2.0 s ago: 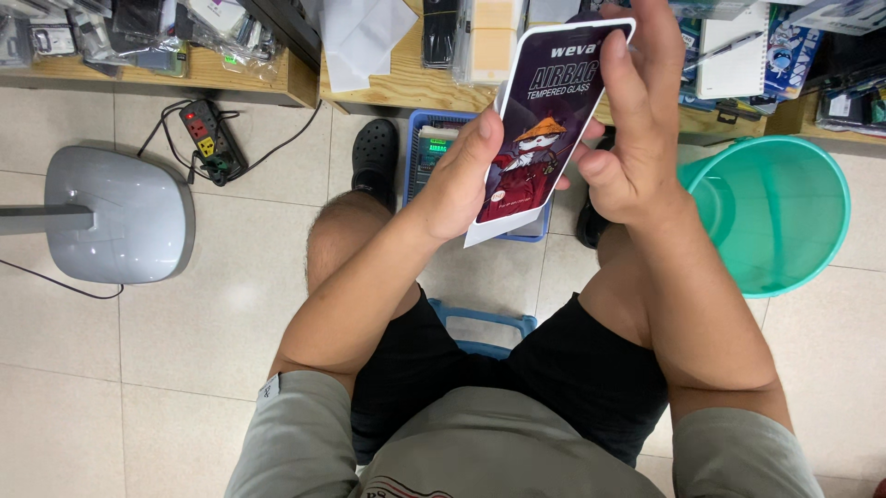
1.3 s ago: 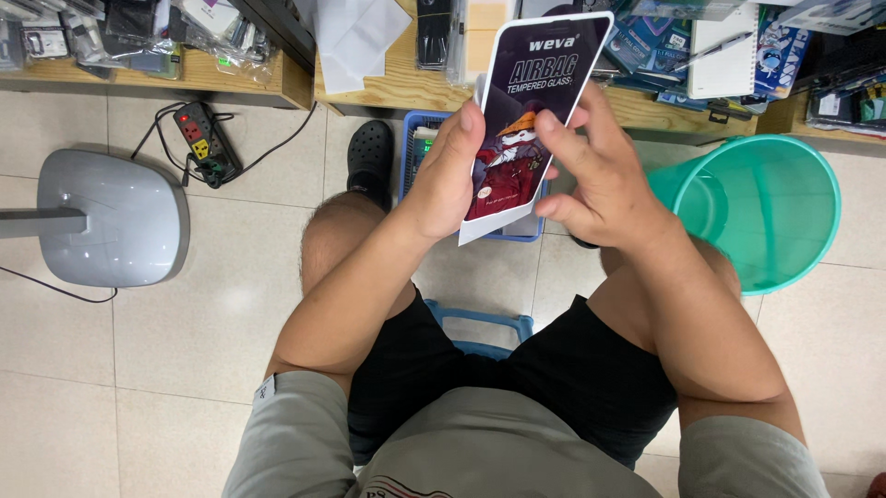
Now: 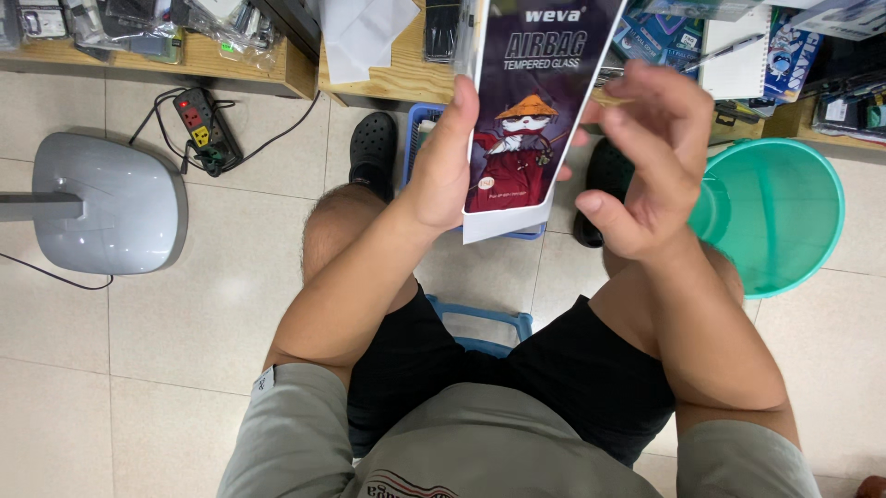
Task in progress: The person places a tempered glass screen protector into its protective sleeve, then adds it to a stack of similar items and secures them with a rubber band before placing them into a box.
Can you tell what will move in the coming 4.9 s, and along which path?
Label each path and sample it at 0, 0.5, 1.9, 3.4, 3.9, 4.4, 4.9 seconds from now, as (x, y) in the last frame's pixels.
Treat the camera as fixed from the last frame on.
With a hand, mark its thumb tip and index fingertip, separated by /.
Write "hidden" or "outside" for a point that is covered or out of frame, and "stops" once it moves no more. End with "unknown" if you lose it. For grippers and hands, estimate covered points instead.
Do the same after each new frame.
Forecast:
purple Weva tempered glass screen protector: (530, 111) (548, 134) (586, 181) (487, 87) (507, 109) (538, 132) (550, 143)
white translucent protective sleeve: (504, 223) (509, 243) (516, 265) (488, 228) (503, 235) (510, 245) (512, 248)
left hand: (462, 85)/(566, 92) (501, 103)/(579, 95) (544, 142)/(612, 139) (423, 51)/(538, 64) (436, 71)/(561, 90) (477, 106)/(571, 115) (489, 121)/(576, 123)
right hand: (592, 197)/(608, 116) (560, 198)/(562, 90) (594, 228)/(590, 111) (508, 280)/(475, 199) (558, 265)/(532, 177) (569, 248)/(554, 153) (591, 230)/(581, 130)

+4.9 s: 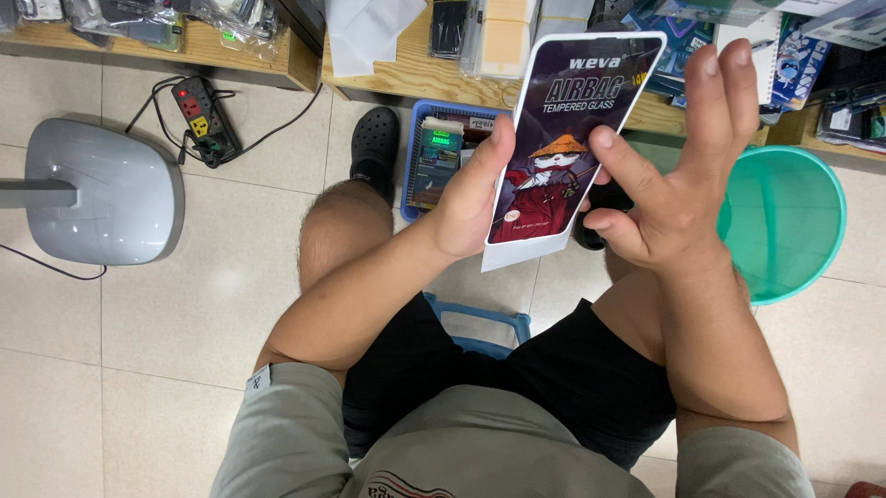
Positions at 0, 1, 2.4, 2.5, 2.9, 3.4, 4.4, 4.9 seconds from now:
purple Weva tempered glass screen protector: (565, 147) (582, 154) (609, 133) (581, 165) (555, 117) (526, 96) (522, 119) (570, 118)
white translucent protective sleeve: (522, 252) (533, 261) (579, 147) (532, 241) (533, 238) (535, 223) (507, 133) (551, 150)
left hand: (503, 122)/(592, 127) (538, 118)/(621, 134) (571, 169)/(619, 109) (554, 151)/(606, 122) (498, 86)/(595, 95) (468, 55)/(578, 47) (525, 76)/(498, 14) (579, 147)/(542, 52)
right hand: (604, 237)/(597, 135) (613, 220)/(635, 104) (668, 168)/(680, 46) (670, 163)/(681, 43) (632, 178)/(632, 59) (600, 186)/(583, 89) (520, 218)/(567, 138) (554, 206)/(639, 76)

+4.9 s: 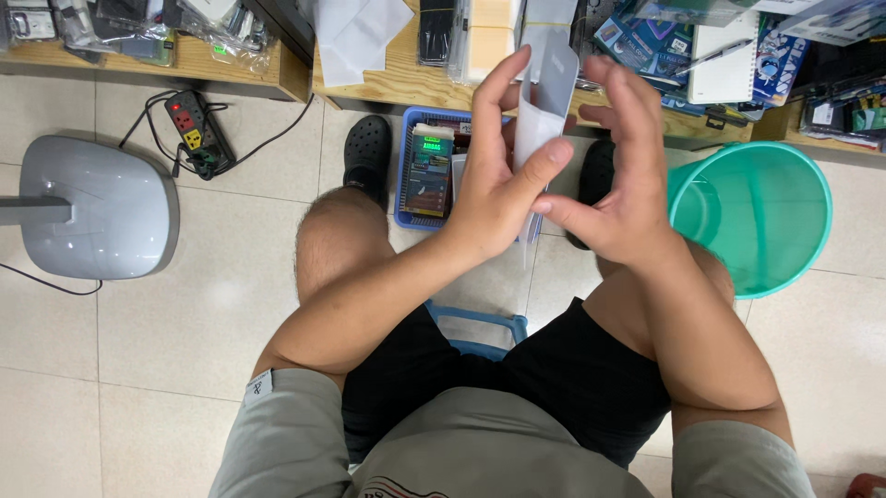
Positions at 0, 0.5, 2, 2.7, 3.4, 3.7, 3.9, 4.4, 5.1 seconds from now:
purple Weva tempered glass screen protector: (551, 118) (604, 120) (677, 162) (669, 149) (617, 141) (608, 115) (608, 113) (605, 123) (581, 122)
white translucent protective sleeve: (534, 149) (571, 171) (519, 168) (523, 216) (494, 175) (513, 200) (517, 217) (513, 214) (470, 196)
left hand: (560, 145)/(522, 55) (591, 208)/(568, 99) (540, 127)/(553, 36) (564, 171)/(588, 123) (487, 122)/(505, 73) (520, 117)/(518, 114) (538, 143)/(540, 151) (534, 153)/(527, 166) (428, 119)/(453, 72)
right hand: (539, 203)/(614, 75) (602, 193)/(677, 44) (796, 67)/(726, 39) (821, 91)/(725, 43) (729, 43)/(643, 1) (725, 8)/outside (710, 11)/outside (734, 37)/(622, 7) (662, 9)/(578, 9)

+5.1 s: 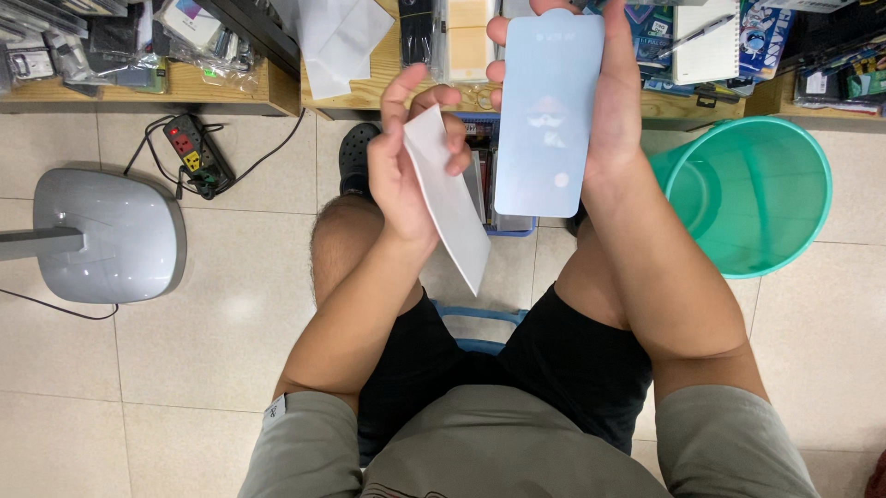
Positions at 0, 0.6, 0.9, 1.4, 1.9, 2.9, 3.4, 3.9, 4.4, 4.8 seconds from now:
purple Weva tempered glass screen protector: (548, 116) (514, 159) (553, 122) (507, 143) (512, 157) (510, 161) (523, 124) (638, 80) (693, 59) (664, 74)
white translucent protective sleeve: (448, 196) (455, 167) (513, 130) (482, 239) (556, 145) (553, 149) (503, 152) (500, 123) (506, 130) (504, 134)
left hand: (399, 126)/(421, 78) (429, 88)/(451, 143) (553, 183)/(508, 87) (480, 157)/(510, 100) (486, 177)/(517, 106) (481, 186)/(514, 108) (521, 172)/(522, 100) (492, 137)/(484, 144) (491, 144)/(494, 142) (492, 151)/(507, 154)
right hand: outside/(534, 6) (582, 56)/(491, 63) (615, 63)/(566, 30) (634, 68)/(590, 38) (640, 104)/(611, 66) (644, 119)/(610, 79) (511, 134)/(559, 36) (680, 65)/outside (808, 30)/outside (734, 61)/outside

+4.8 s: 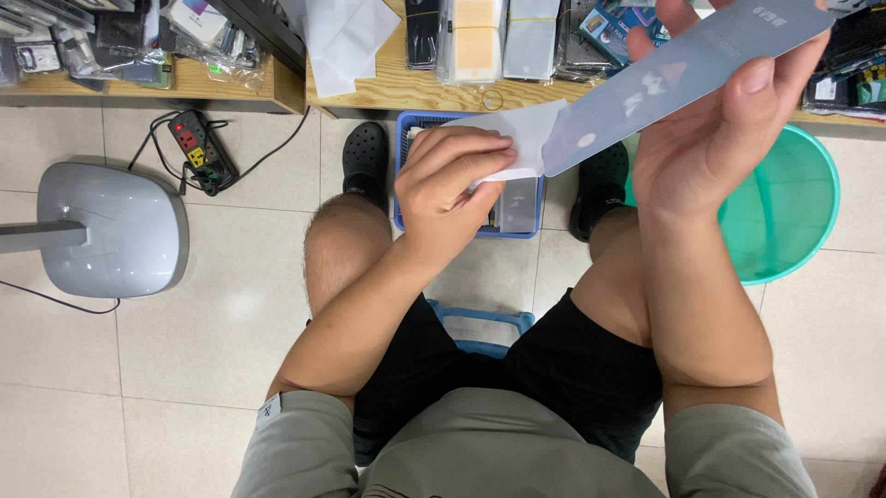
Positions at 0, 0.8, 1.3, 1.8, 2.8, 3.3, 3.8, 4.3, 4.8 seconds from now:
purple Weva tempered glass screen protector: (671, 80) (657, 82) (578, 106) (529, 133) (481, 157) (527, 125) (517, 194) (510, 174) (517, 199)
white translucent protective sleeve: (509, 138) (512, 153) (506, 158) (514, 172) (481, 157) (527, 125) (517, 194) (510, 174) (517, 199)
left hand: (497, 155)/(512, 158) (506, 159)/(519, 160) (518, 155)/(515, 149) (506, 150)/(505, 141) (450, 105)/(470, 125) (439, 109)/(436, 81) (459, 106)/(461, 88) (451, 106)/(452, 87) (438, 102)/(439, 86)
right hand: (744, 68)/outside (735, 72)/(799, 4) (668, 124)/(711, 15) (612, 111)/(631, 59) (532, 110)/(536, 110) (559, 70)/(562, 83) (538, 155)/(538, 152) (498, 179)/(515, 169) (476, 200)/(494, 191)

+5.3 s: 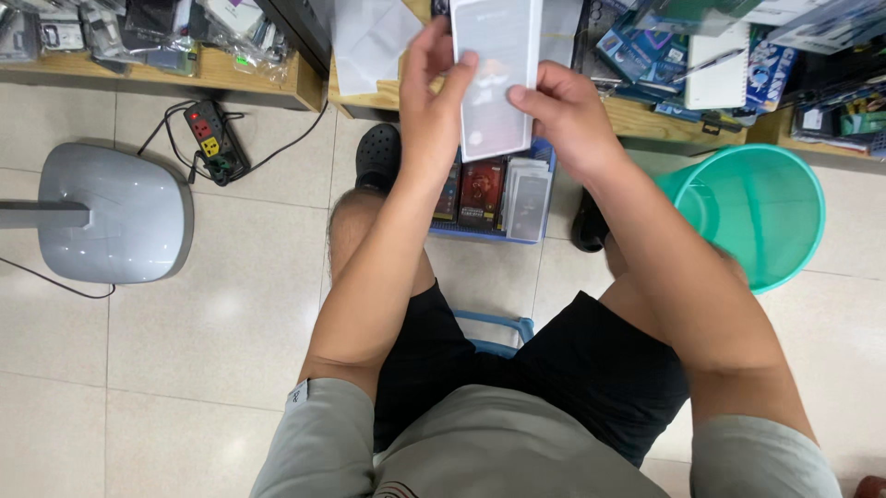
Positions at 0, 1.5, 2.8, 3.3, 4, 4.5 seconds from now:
black Weva tempered glass screen protector: (494, 72) (648, 59) (829, 83) (778, 128) hidden hidden
white translucent protective sleeve: (494, 72) (652, 90) (765, 213) outside (759, 183) hidden
left hand: (469, 58)/(442, 20) (454, 74)/(555, 93) (585, 214)/(639, 253) (557, 164)/(643, 194) (531, 152)/(609, 160) (513, 137)/(594, 140)
right hand: (513, 92)/(518, 95) (515, 206)/(516, 203) outside (739, 88)/(662, 48) (646, 132)/(603, 112) (649, 182)/(634, 89)

